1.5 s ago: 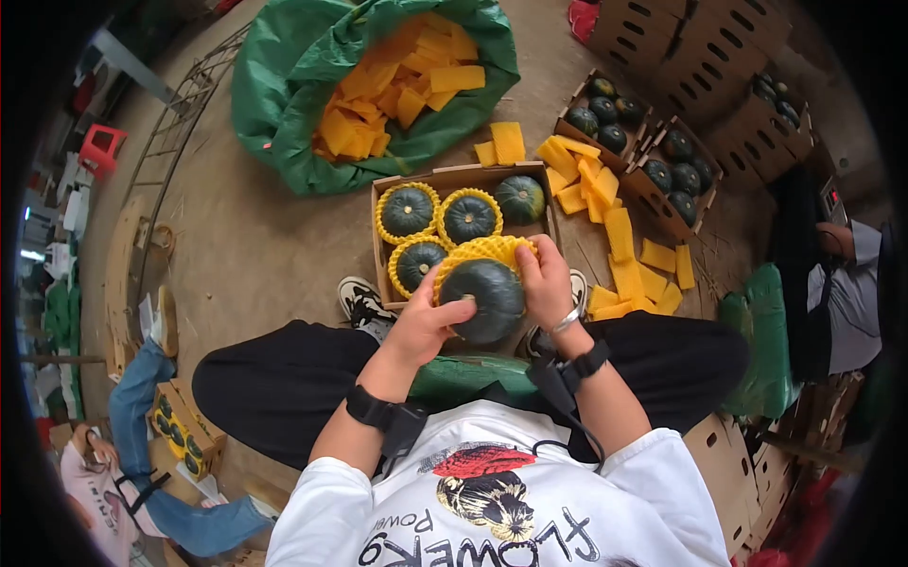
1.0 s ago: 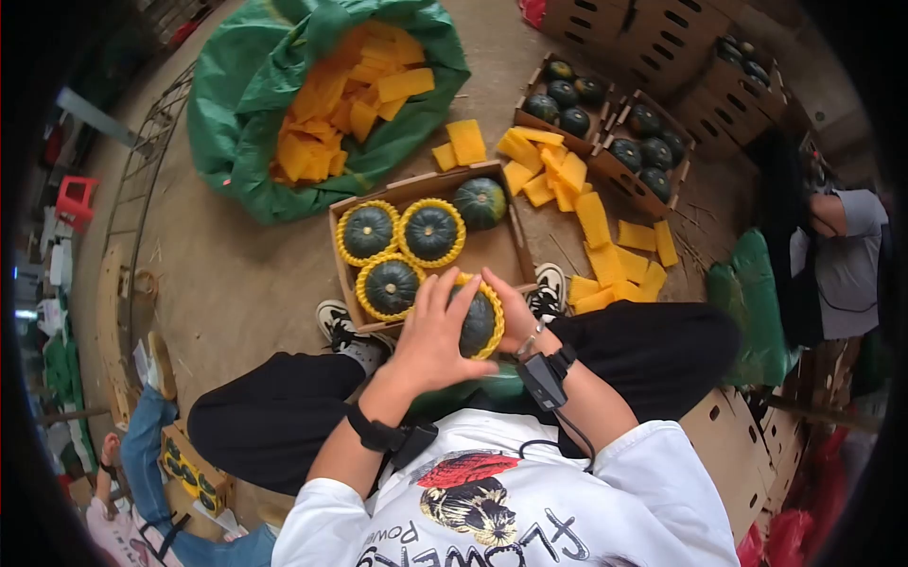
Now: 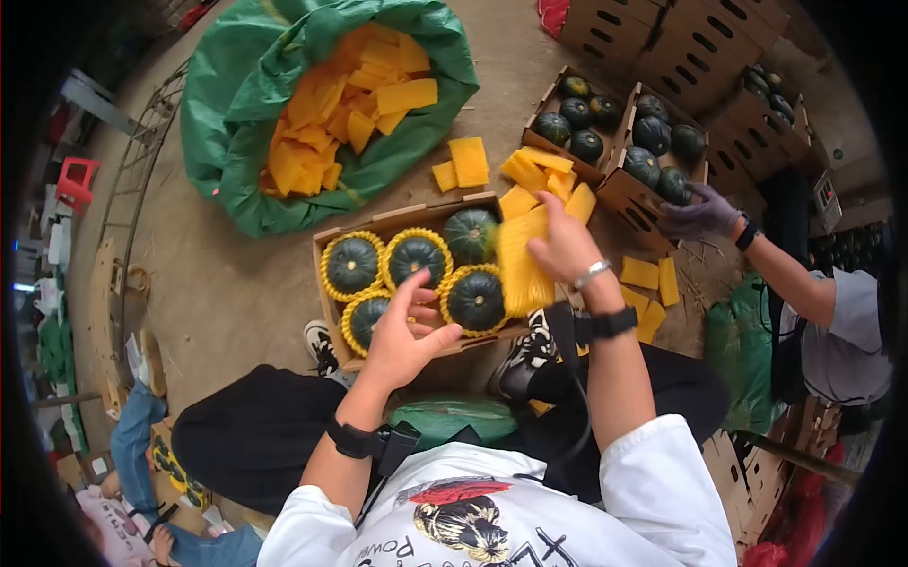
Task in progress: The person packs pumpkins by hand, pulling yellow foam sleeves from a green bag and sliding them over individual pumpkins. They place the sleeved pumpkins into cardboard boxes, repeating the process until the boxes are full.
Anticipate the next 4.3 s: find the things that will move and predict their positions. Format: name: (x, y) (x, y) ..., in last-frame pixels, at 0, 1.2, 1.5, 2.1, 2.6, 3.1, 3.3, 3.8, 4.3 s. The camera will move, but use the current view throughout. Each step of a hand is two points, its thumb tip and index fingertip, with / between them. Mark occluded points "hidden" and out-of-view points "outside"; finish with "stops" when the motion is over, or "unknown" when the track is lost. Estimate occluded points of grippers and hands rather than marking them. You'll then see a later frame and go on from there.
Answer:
dark green pumpkin: (470, 235) (461, 229) (450, 293) (446, 360) (449, 350) (485, 233) (488, 237) (473, 241) (478, 248)
yellow foam sleeve: (524, 262) (391, 259) (350, 339) (368, 412) (450, 387) (512, 237) (514, 242) (460, 246) (483, 269)
left hand: (458, 331)/(435, 281) (398, 260)/(394, 250) (418, 317)/(417, 273) (413, 387)/(420, 329) (467, 386)/(451, 311) (507, 254)/(497, 205) (506, 262)/(500, 219) (445, 242)/(436, 214) (431, 259)/(424, 225)
right hand: (535, 247)/(537, 220) (460, 252)/(455, 212) (464, 300)/(455, 259) (473, 309)/(461, 313) (482, 305)/(447, 297) (465, 311)/(478, 290) (474, 320)/(485, 298) (468, 264)/(466, 234) (550, 205)/(550, 203)

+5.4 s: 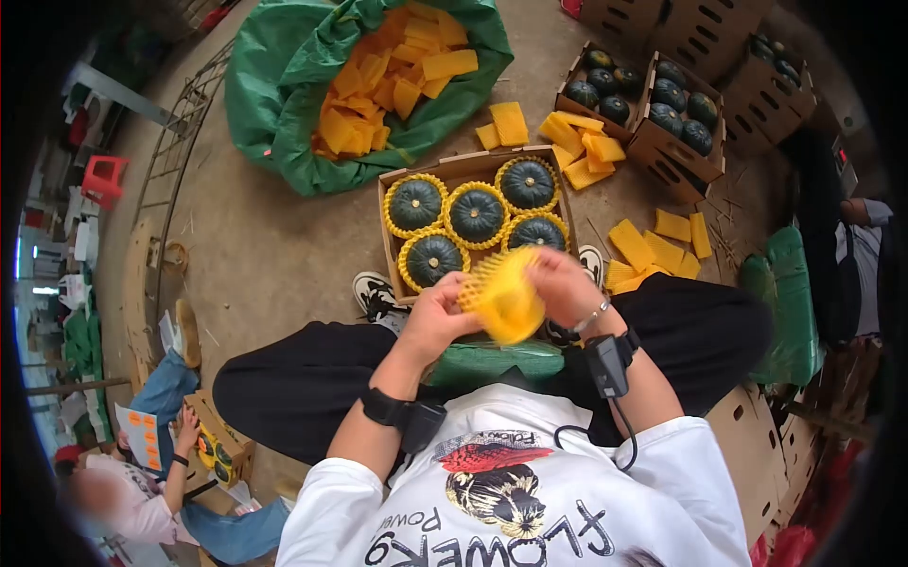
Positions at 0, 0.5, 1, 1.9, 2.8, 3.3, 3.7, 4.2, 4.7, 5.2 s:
yellow foam sleeve: (504, 293) (484, 260) (500, 262) (484, 263) (484, 263) (484, 263) (484, 263) (484, 263) (484, 263) hidden
yellow foam sleeve: hidden (570, 155) (578, 147) (504, 305) (474, 156) (477, 171) (480, 182) (464, 180) stops
cardboard box of pumpkins: (680, 123) (680, 123) (680, 123) (680, 123) (680, 123) (680, 123) (682, 120) (655, 157) (635, 181) (491, 214)
dark green pumpkin: (697, 137) (697, 137) (697, 137) (697, 137) (697, 137) (697, 137) (697, 137) (675, 168) (636, 200) (465, 250)
dark green pumpkin: (665, 120) (665, 120) (665, 120) (665, 120) (665, 120) (665, 120) (665, 120) (628, 135) (600, 148) (414, 200)
dark green pumpkin: (668, 95) (668, 95) (668, 95) (668, 95) (668, 95) (668, 95) (668, 95) (658, 129) (637, 154) (474, 183)
green pumpkin with orange streaks: (701, 109) (701, 109) (701, 109) (701, 109) (701, 109) (701, 109) (701, 109) (709, 166) (675, 197) (541, 230)
left hand: (491, 308)/(490, 299) (488, 264)/(481, 243) (496, 274)/(489, 258) (484, 313)/(483, 298) (456, 169)/(453, 147) (471, 180)/(469, 164) (487, 176)/(481, 175) (615, 162)/(619, 176) (599, 182)/(562, 153) (398, 266)/(384, 226)
right hand: (523, 270)/(507, 260) (495, 270)/(489, 249) (567, 173)/(561, 166) (494, 281)/(494, 275) (498, 155)/(494, 140) (474, 176)/(476, 168) (689, 148)/(688, 148) (639, 177)/(638, 178) (686, 175)/(690, 180) (581, 194)/(591, 191)

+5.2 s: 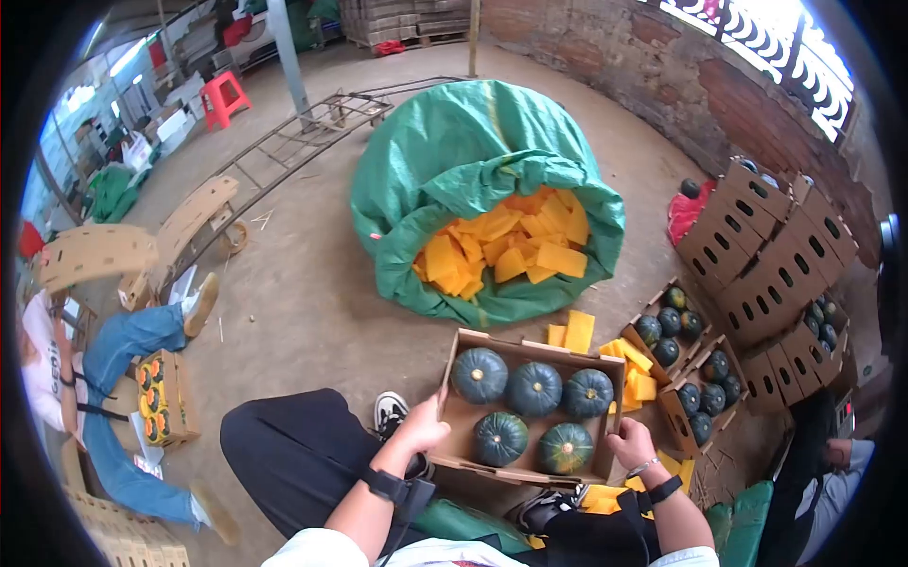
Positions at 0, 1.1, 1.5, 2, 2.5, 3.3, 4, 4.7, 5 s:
bunch of yellow foam sleeves: hidden (509, 242) (496, 270) (550, 282) (690, 393) (636, 447) stops
yellow foam sleeve: hidden hidden hidden (424, 299) (424, 299) (424, 299) (460, 291) (493, 528) (462, 456)
left hand: (441, 423)/(446, 383) (446, 241)/(426, 233) (488, 250)/(477, 239) (548, 236)/(553, 242) (702, 332)/(698, 328) (406, 301)/(400, 290) (460, 296)/(486, 235) (478, 516)/(477, 507) (457, 454)/(469, 435)
right hand: (610, 436)/(619, 435) (552, 228)/(568, 212) (502, 258)/(512, 243) (559, 253)/(556, 249) (712, 356)/(700, 353) (636, 445)/(640, 424) (646, 416)/(656, 403) (514, 533)/(517, 528) (486, 454)/(500, 439)

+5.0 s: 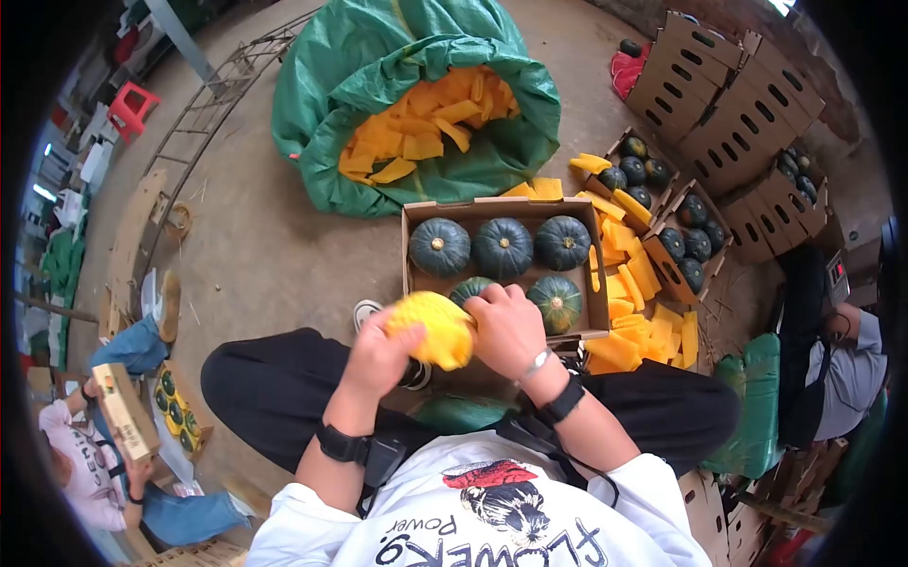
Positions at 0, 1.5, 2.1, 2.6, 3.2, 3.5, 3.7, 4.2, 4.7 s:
yellow foam sleeve: (430, 329) (490, 340) (488, 291) (515, 278) (458, 296) stops
dark green pumpkin: (475, 299) (461, 334) (443, 298) (454, 301) (445, 301) stops
yellow foam sleeve: hidden hidden hidden (721, 202) (488, 364) (406, 294) (385, 280) (422, 285) (456, 273)
dark green pumpkin: (440, 247) (440, 247) (440, 247) (440, 247) (440, 247) (440, 247) (432, 227) (439, 317) (448, 315)
left hand: (423, 328)/(433, 304) (475, 372)/(477, 294) (473, 325)/(477, 276) (497, 328)/(499, 282) (484, 361)/(471, 350) (398, 299)/(404, 276) (369, 290)/(367, 255) (458, 354)/(427, 279) (442, 326)/(429, 280)
right hand: (463, 326)/(474, 305) (499, 313)/(472, 299) (622, 297)/(633, 294) (729, 219)/(730, 205) (537, 359)/(535, 343) (447, 278)/(461, 265) (420, 248)/(433, 203) (468, 305)/(455, 288) (503, 294)/(498, 281)

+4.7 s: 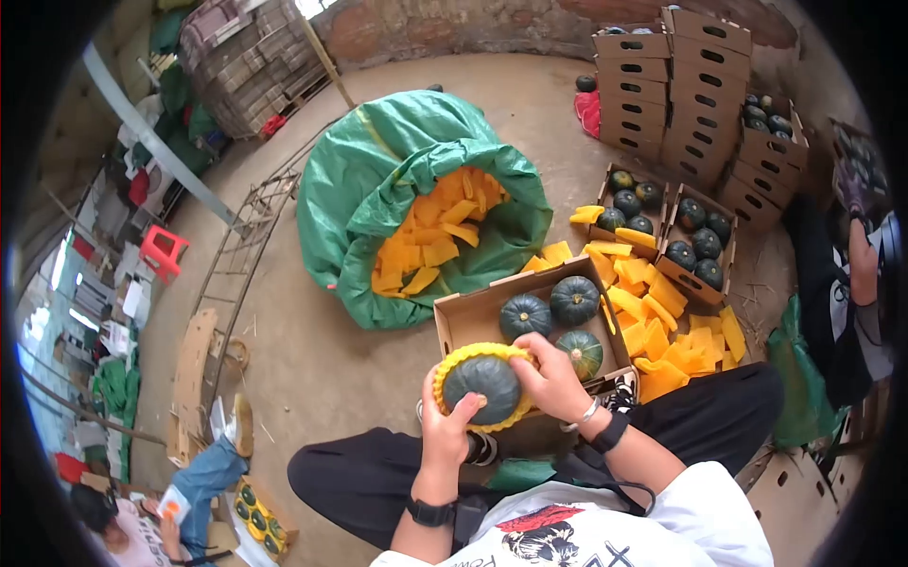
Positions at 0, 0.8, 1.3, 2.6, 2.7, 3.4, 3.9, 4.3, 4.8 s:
yellow foam sleeve: (481, 354) (491, 312) (468, 304) stops
dark green pumpkin: (481, 388) (473, 317) (471, 327) stops
yellow foam sleeve: hidden hidden (616, 291) (523, 406) (492, 389) (509, 368) (568, 398) (538, 363) (561, 333)
dark green pumpkin: (525, 319) (525, 319) (525, 319) (525, 319) (525, 319) (540, 415) (540, 402) (517, 365) (541, 335)
left hand: (472, 396)/(457, 365) (494, 339)/(489, 301) (475, 355)/(459, 330) (510, 422)/(504, 397) (494, 399)/(492, 379) (503, 425)/(510, 367) (540, 407)/(509, 372) (541, 380)/(522, 330) (552, 366)/(546, 304)
right hand: (516, 360)/(512, 351) (482, 386)/(479, 361) (615, 289)/(621, 297) (551, 394)/(545, 381) (526, 372)/(513, 346) (539, 367)/(524, 369) (575, 361)/(547, 353) (559, 358)/(553, 345) (632, 299)/(634, 292)

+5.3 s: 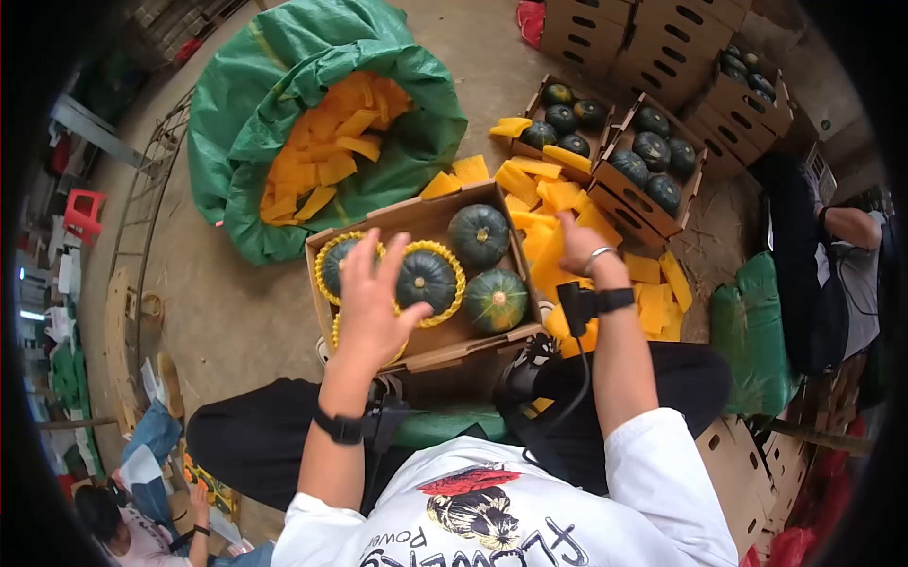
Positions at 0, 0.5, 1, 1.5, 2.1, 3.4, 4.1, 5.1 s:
yellow foam sleeve: (548, 258) (523, 383) (458, 422) (378, 337) (427, 367) (524, 293) (481, 277) (488, 266)
green pumpkin with orange streaks: (495, 301) (495, 301) (495, 301) (489, 298) (463, 402) (501, 291) (490, 299) (486, 297)
left hand: (420, 313)/(399, 247) (475, 434)/(464, 371) (440, 421)/(437, 409) (377, 355)/(375, 322) (445, 455)/(439, 360) (519, 321)/(507, 257) (483, 323)/(474, 255) (488, 390)/(483, 331)
right hand: (565, 255)/(562, 223) (544, 352)/(521, 328) (469, 407)/(458, 391) (478, 321)/(481, 280) (480, 351)/(458, 350) (540, 308)/(529, 289) (491, 325)/(500, 277) (503, 380)/(492, 362)

